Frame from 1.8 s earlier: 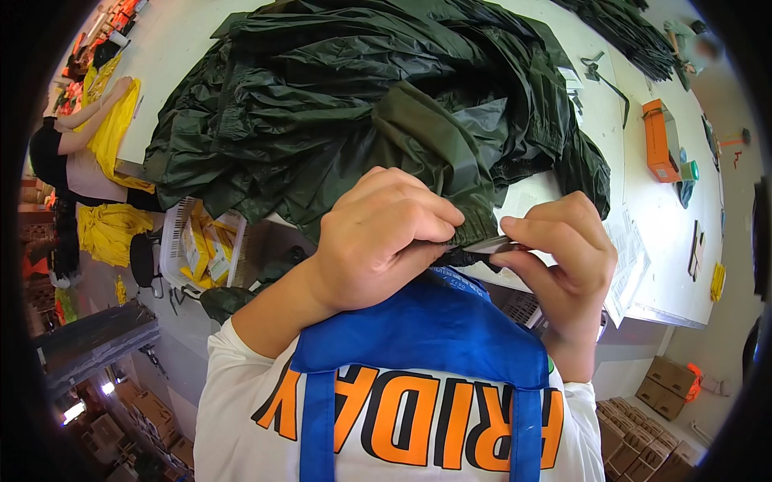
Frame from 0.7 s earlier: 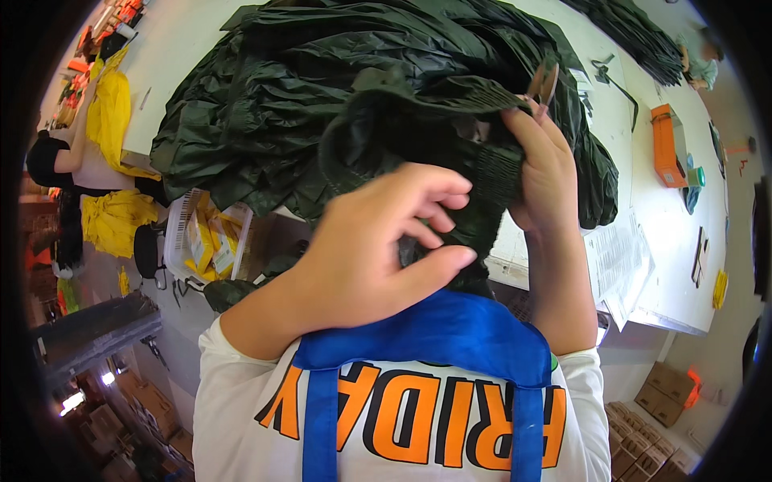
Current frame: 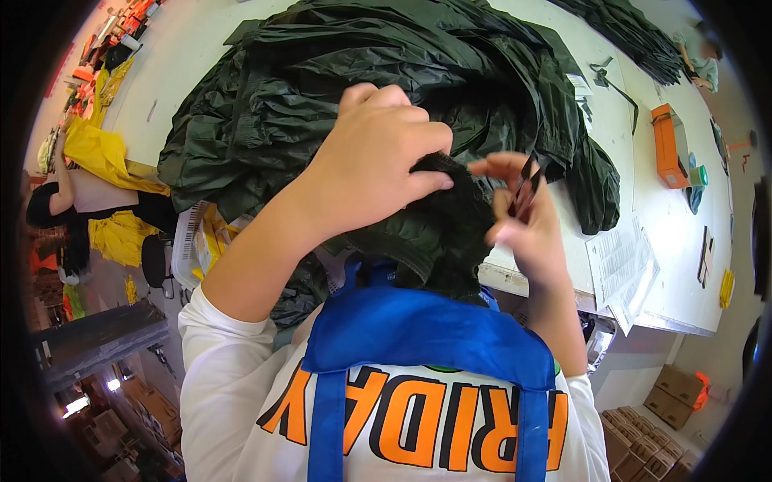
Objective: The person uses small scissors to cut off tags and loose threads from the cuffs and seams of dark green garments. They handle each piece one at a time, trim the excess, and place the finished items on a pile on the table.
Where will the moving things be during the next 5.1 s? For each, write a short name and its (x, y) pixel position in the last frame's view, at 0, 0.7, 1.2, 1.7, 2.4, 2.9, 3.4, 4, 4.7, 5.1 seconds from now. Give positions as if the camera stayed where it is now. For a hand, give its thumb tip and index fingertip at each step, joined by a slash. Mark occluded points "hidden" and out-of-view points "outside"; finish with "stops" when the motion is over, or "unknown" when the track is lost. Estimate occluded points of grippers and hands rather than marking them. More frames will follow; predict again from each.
small thread snips: (525, 190) (528, 256) (515, 254) (516, 267) (530, 245) (520, 238) (517, 245) (541, 249) (643, 271) (539, 301)
dark green rain pants: (434, 211) (468, 228) (468, 239) (467, 242) (473, 236) (471, 241) (468, 245) (472, 246) (474, 247) (483, 250)
left hand: (433, 188)/(429, 158) (455, 235)/(454, 198) (450, 243)/(453, 206) (450, 252)/(456, 219) (451, 255)/(457, 222) (460, 265)/(463, 228) (458, 270)/(462, 233) (460, 270)/(464, 234) (459, 264)/(462, 219) (465, 273)/(469, 227)
right hand: (482, 214)/(490, 165) (514, 273)/(543, 246) (503, 269)/(529, 242) (503, 280)/(529, 259) (516, 259)/(542, 242) (507, 252)/(532, 233) (507, 261)/(532, 236) (521, 263)/(552, 241) (624, 229)/(616, 234) (524, 247)/(530, 242)

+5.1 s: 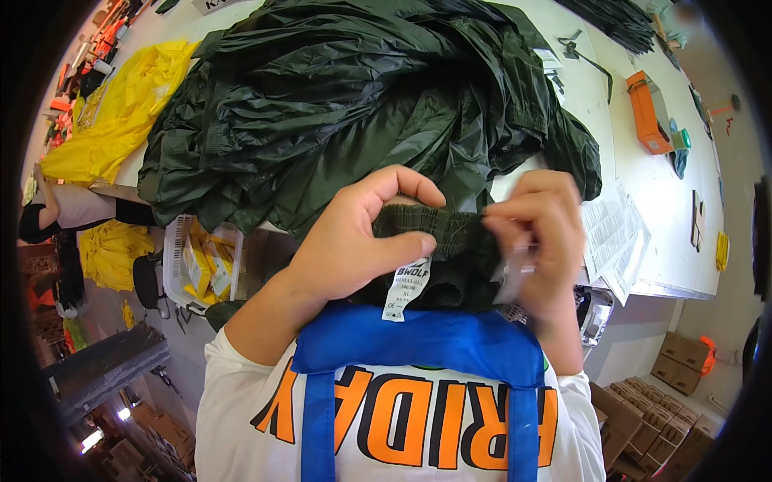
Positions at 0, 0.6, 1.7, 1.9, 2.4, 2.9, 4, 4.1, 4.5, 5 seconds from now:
small thread snips: (516, 271) (509, 260) (484, 302) (487, 278) hidden hidden (509, 236) (515, 234) (542, 225) (466, 251)
dark green rain pants: (449, 223) (443, 216) (436, 220) (434, 217) (284, 122) (274, 74) stops
dark green rain pants: hidden hidden (518, 106) (518, 106) (518, 106) (509, 104) (446, 121) (455, 120) (480, 122) (452, 134)
left hand: (433, 249)/(432, 202) (419, 254)/(420, 261) (418, 284)/(409, 295) (417, 285)/(408, 296) (115, 57)/(110, 46) (359, 156)/(357, 121) (395, 120)/(434, 114) (401, 128)/(420, 114) (450, 187)/(487, 139) (472, 100)/(471, 65)
right hand: (494, 216)/(499, 210) (454, 265)/(460, 250) (482, 316)/(487, 285) (480, 296)/(489, 270) (554, 181)/(547, 167) (525, 128)/(522, 123) (487, 222)/(524, 180) (515, 215)/(534, 180) (519, 223)/(516, 188) (457, 252)/(455, 223)

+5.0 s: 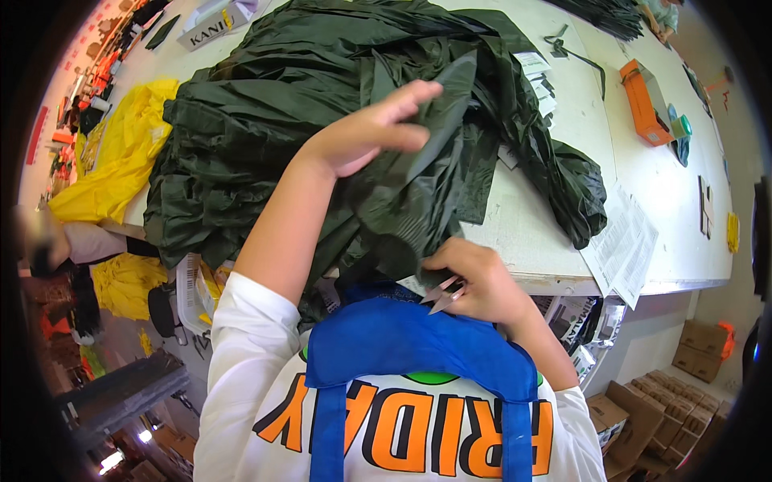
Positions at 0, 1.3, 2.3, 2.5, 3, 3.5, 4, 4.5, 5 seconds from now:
small thread snips: (446, 292) (473, 139) (519, 228) (497, 228) (532, 257) (522, 256) (511, 255) (499, 254) (514, 278)
dark green rain pants: (416, 181) (408, 129) (413, 195) (419, 170) (410, 179) (456, 190) (452, 191) (436, 204) (408, 186)
left hand: (431, 144)/(439, 93) (415, 188)/(419, 145) (305, 198)/(296, 164) (450, 254)/(454, 195) (482, 290)/(486, 286) (429, 310)/(448, 302) (413, 216)/(428, 194) (405, 228)/(423, 205) (344, 194)/(376, 173)
right hand: (438, 293)/(432, 265) (468, 154)/(475, 143) (502, 244)/(494, 236) (480, 263)/(474, 237) (515, 272)/(517, 262) (506, 292)/(507, 257) (493, 307)/(493, 292) (489, 274)/(504, 247) (468, 314)/(506, 259)

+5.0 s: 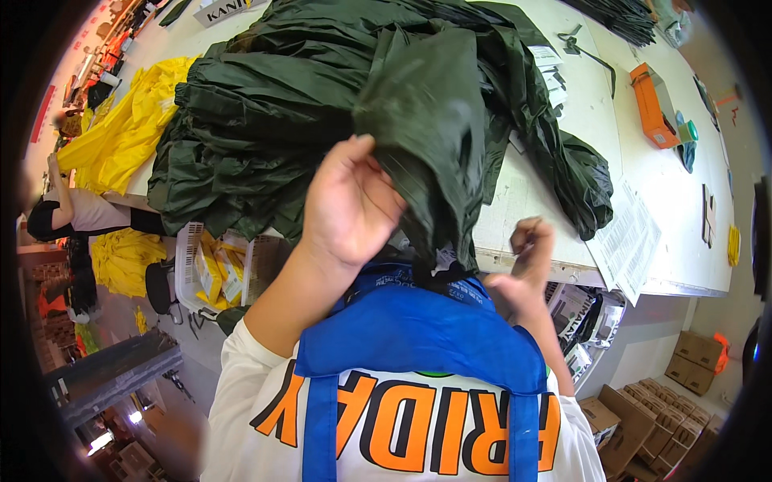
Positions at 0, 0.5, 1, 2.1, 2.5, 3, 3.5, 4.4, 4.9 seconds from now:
small thread snips: (526, 245) (544, 216) hidden (500, 236) (563, 217) (504, 216) (513, 224) (489, 221) (512, 209)
dark green rain pants: (428, 139) (441, 147) (449, 143) (442, 128) (453, 149) (460, 154) (458, 149) stops
left hand: (364, 142)/(398, 124) (314, 124)/(290, 84) (468, 224)/(466, 211) (461, 209)/(459, 192) (458, 198)/(449, 183) (457, 202)/(447, 184) (458, 194)/(446, 176) (460, 202)/(454, 185) (462, 203)/(479, 195)
right hand: (479, 279)/(518, 227) (514, 226)/(511, 223) (531, 230)/(525, 211) (494, 228)/(490, 210) (553, 220)/(555, 188) (494, 235)/(514, 202) (501, 239)/(519, 208) (490, 238)/(510, 215) (503, 227)/(523, 203)

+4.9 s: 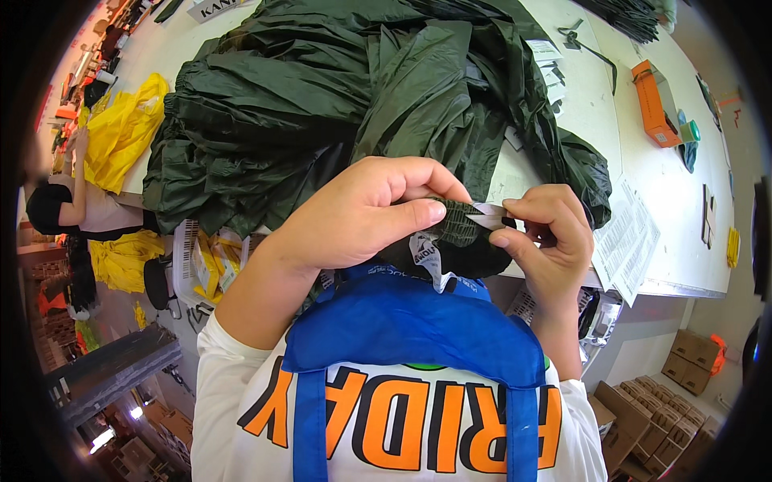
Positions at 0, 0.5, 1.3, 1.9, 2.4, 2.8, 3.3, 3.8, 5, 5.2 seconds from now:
small thread snips: (501, 217) (555, 217) (602, 218) (597, 182) (591, 151) (605, 155) (593, 196) (556, 220) (558, 145) (591, 193)
dark green rain pants: (440, 151) (363, 160) (374, 77) stops
dark green rain pants: (583, 172) (583, 172) (554, 188) (536, 196) (570, 180) (578, 174) (565, 179) (559, 182) (563, 175) (549, 170)
left hand: (445, 212)/(464, 203) (269, 118)/(295, 113) (517, 255)/(520, 192) (510, 212)/(493, 168) (529, 247)/(519, 197) (526, 298)/(536, 220) (484, 272)/(489, 256) (528, 169)/(514, 139) (520, 171)/(508, 144) (509, 122)/(511, 102)
right hand: (490, 236)/(512, 210) (561, 187)/(569, 167) (577, 215)/(563, 212) (558, 257)/(543, 246) (570, 155)/(566, 146) (586, 157)/(575, 134) (559, 187)/(567, 173) (528, 214)/(540, 208) (560, 162)/(568, 137) (557, 239)/(576, 165)

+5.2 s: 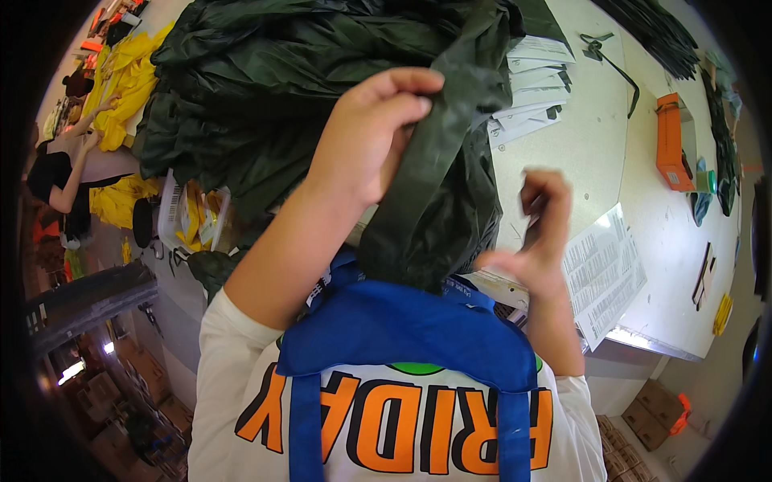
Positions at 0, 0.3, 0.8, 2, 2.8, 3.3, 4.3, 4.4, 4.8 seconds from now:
small thread snips: (534, 214) (467, 232) (579, 228) hidden (506, 274) (518, 247) (538, 85) (528, 81) (529, 229)
dark green rain pants: (440, 169) (484, 142) (495, 181) (481, 176) (480, 187) (491, 188) (471, 141) (439, 127) (474, 167)
left hand: (430, 107)/(439, 82) (471, 19)/(473, 1) (478, 279)/(457, 174) (455, 256)/(478, 255) (454, 257)/(459, 259) (459, 214)/(474, 194) (502, 244)/(522, 244) (501, 228)/(513, 228) (447, 193)/(460, 187)
right hand: (471, 262)/(523, 174) (452, 227)/(494, 195) (536, 224)/(551, 180) (497, 281)/(510, 269) (493, 295)/(511, 264) (495, 251)/(526, 228) (530, 105)/(511, 107) (528, 96)/(514, 102) (512, 263)/(519, 222)

